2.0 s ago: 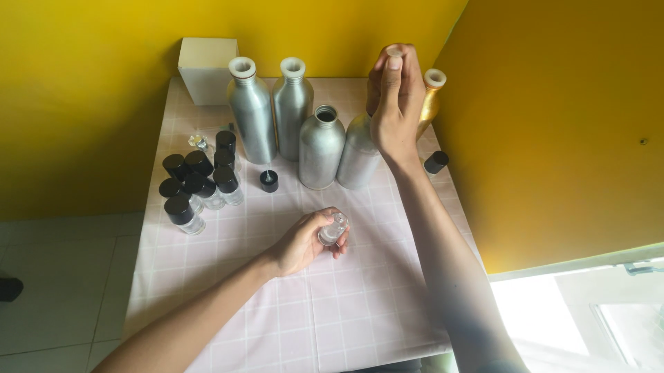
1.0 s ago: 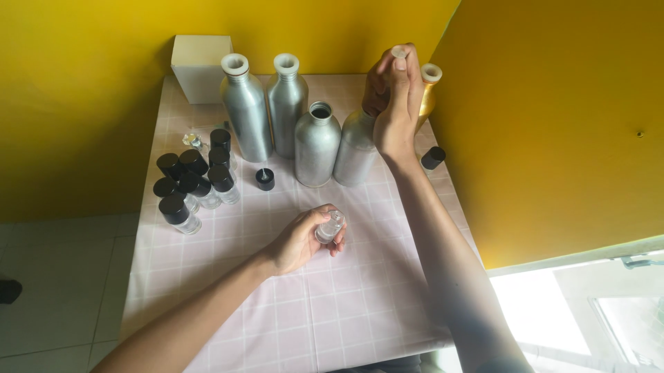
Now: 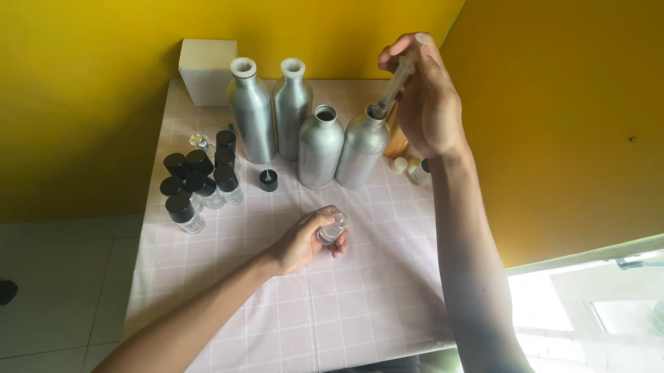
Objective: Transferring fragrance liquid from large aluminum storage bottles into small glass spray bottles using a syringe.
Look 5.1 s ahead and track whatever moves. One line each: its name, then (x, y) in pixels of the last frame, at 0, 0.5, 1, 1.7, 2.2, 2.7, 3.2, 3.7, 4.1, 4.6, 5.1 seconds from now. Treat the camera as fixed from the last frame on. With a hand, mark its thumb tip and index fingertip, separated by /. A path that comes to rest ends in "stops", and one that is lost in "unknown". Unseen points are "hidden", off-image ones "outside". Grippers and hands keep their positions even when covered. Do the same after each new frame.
clear plastic syringe: (400, 77) (399, 74) (403, 74) (447, 54) (431, 128) (417, 176) (412, 187) (409, 194) (409, 192) (390, 193) (376, 117)
small uncapped clear glass bottle: (331, 229) (331, 230) (331, 229) (332, 228) (333, 229) (334, 228) (338, 225) (338, 226) (346, 228) (337, 231) (339, 233)
left hand: (331, 217)/(339, 230) (332, 217)/(340, 230) (332, 217)/(341, 229) (331, 216)/(339, 230) (332, 217)/(340, 230) (337, 218)/(341, 232) (351, 231)/(345, 224) (356, 239)/(352, 230) (353, 238)/(360, 227) (347, 246)/(347, 222) (347, 250)/(340, 223)
right hand: (427, 46)/(398, 53) (418, 50)/(388, 49) (428, 46)/(397, 44) (491, 51)/(457, 28) (507, 98)/(441, 150) (463, 146)/(426, 188) (451, 158)/(424, 193) (442, 166)/(420, 200) (438, 166)/(422, 198) (416, 167)/(402, 197) (397, 87)/(376, 87)

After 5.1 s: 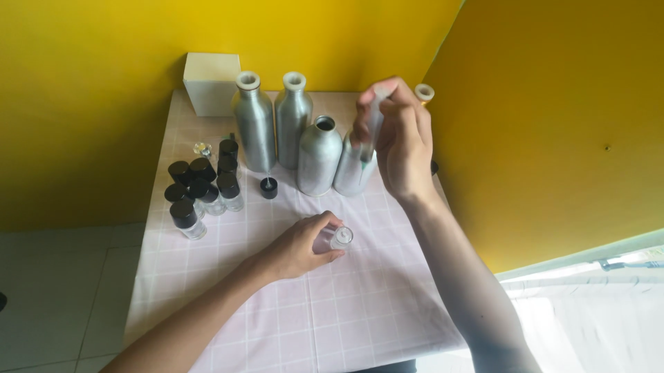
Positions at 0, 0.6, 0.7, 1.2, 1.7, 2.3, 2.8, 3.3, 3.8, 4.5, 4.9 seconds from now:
clear plastic syringe: (373, 126) (395, 49) (395, 40) (364, 57) (327, 96) (328, 88) (326, 100) (321, 87) (324, 85) (336, 88) (335, 83)
right hand: (393, 98)/(373, 98) (422, 11)/(391, 15) (420, 5)/(392, 14) (385, 39)/(366, 37) (339, 81)/(324, 82) (331, 70)/(316, 74) (342, 78)/(324, 86) (326, 70)/(311, 78) (330, 73)/(316, 81) (350, 70)/(332, 62) (352, 62)/(332, 56)

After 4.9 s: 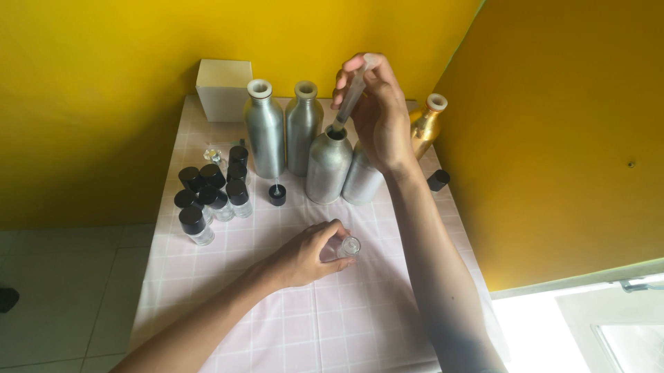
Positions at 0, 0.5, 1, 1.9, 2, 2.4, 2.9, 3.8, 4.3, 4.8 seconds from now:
clear plastic syringe: (352, 95) (439, 76) (410, 180) (388, 200) (381, 203) (380, 205) (380, 189) (375, 131) (342, 78) (340, 91)
small uncapped clear glass bottle: (343, 248) (339, 235) (342, 238) (344, 243) stops
left hand: (353, 265)/(344, 241) (348, 251)/(343, 232) (349, 254)/(346, 236) (351, 261)/(345, 234) (350, 262)/(344, 235) (350, 261)/(343, 236) (353, 269)/(346, 229) (385, 111)/(407, 122) (328, 28)/(357, 43) (340, 79)/(348, 87)
right hand: (369, 75)/(350, 69) (496, 64)/(439, 69) (449, 145)/(422, 187) (413, 169)/(402, 202) (406, 174)/(396, 206) (399, 176)/(394, 206) (408, 176)/(387, 194) (367, 163)/(365, 153) (375, 149)/(367, 136) (350, 256)/(353, 218)

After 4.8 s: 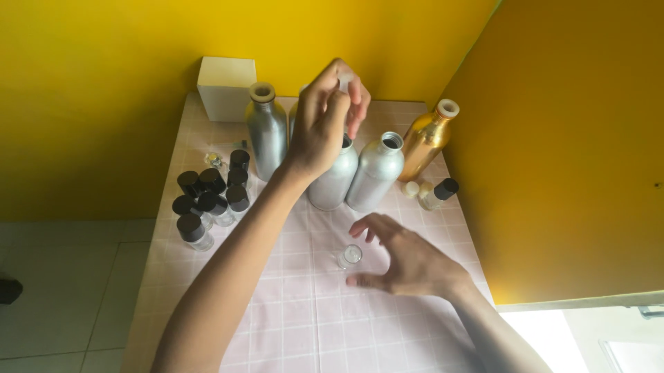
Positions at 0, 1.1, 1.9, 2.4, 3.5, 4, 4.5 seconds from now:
clear plastic syringe: (345, 104) (352, 99) (338, 102) (343, 99) (352, 97) (262, 51) (360, 138)
small uncapped clear glass bottle: (349, 257) (321, 257) (306, 256) (303, 254) (304, 252) (336, 222) (372, 242)
left hand: (347, 91)/(354, 99) (358, 86)/(370, 104) (334, 69)/(367, 64) (344, 71)/(373, 72) (355, 76)/(360, 97) (243, 32)/(261, 16) (341, 87)/(370, 130)
right hand: (351, 275)/(355, 233) (314, 275)/(315, 251) (297, 275)/(298, 250) (297, 273)/(296, 249) (296, 270)/(296, 248) (328, 238)/(320, 231) (416, 206)/(362, 245)

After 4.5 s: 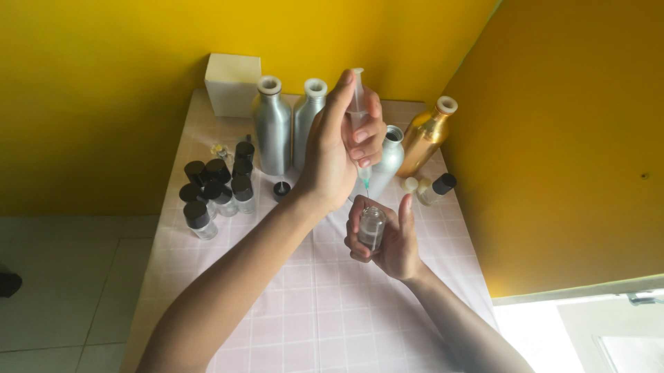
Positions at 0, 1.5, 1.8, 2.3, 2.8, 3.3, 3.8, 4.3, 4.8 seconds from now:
clear plastic syringe: (360, 126) (365, 159) (363, 159) (362, 162) (384, 165) (392, 167) (389, 163) (388, 163) (364, 157)
small uncapped clear glass bottle: (371, 228) (363, 233) (364, 232) (363, 233) (371, 232) (366, 236) (364, 240) stops
left hand: (343, 77)/(370, 119) (367, 112)/(372, 139) (362, 114)/(368, 137) (361, 116)/(366, 134) (388, 134)/(403, 144) (408, 130)/(436, 143) (400, 121)/(437, 131) (400, 120)/(425, 147) (368, 108)/(386, 136)
right hand: (414, 195)/(362, 233) (398, 200)/(352, 235) (397, 201)/(353, 235) (396, 200)/(353, 237) (409, 200)/(361, 232) (403, 203)/(354, 236) (398, 208)/(349, 242) stops

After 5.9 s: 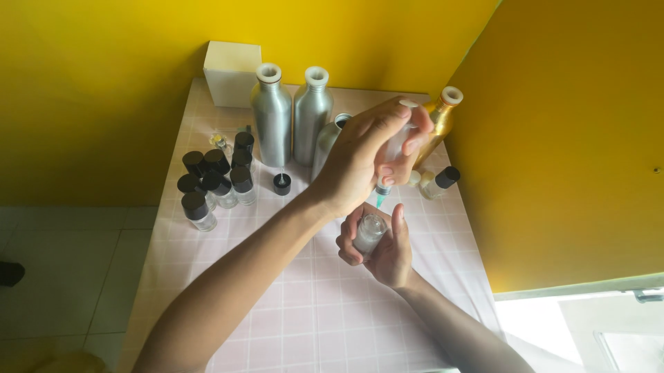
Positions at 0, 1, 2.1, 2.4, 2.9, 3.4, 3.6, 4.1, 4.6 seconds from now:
clear plastic syringe: (394, 150) (322, 67) (352, 88) (344, 94) (347, 86) (349, 91) (348, 90) (347, 87) (344, 76)
small uncapped clear glass bottle: (369, 234) (364, 234) (363, 225) (365, 215) (361, 217) stops
left hand: (400, 110)/(421, 135) (324, 55)/(335, 57) (357, 67)/(375, 84) (352, 69)/(373, 71) (351, 60)/(380, 71) (353, 59)/(382, 56) (350, 55)/(382, 57) (351, 77)/(369, 79) (354, 57)/(373, 58)
right hand: (405, 203)/(357, 237) (397, 204)/(354, 239) (392, 193)/(354, 227) (393, 185)/(357, 216) (389, 186)/(354, 220) stops

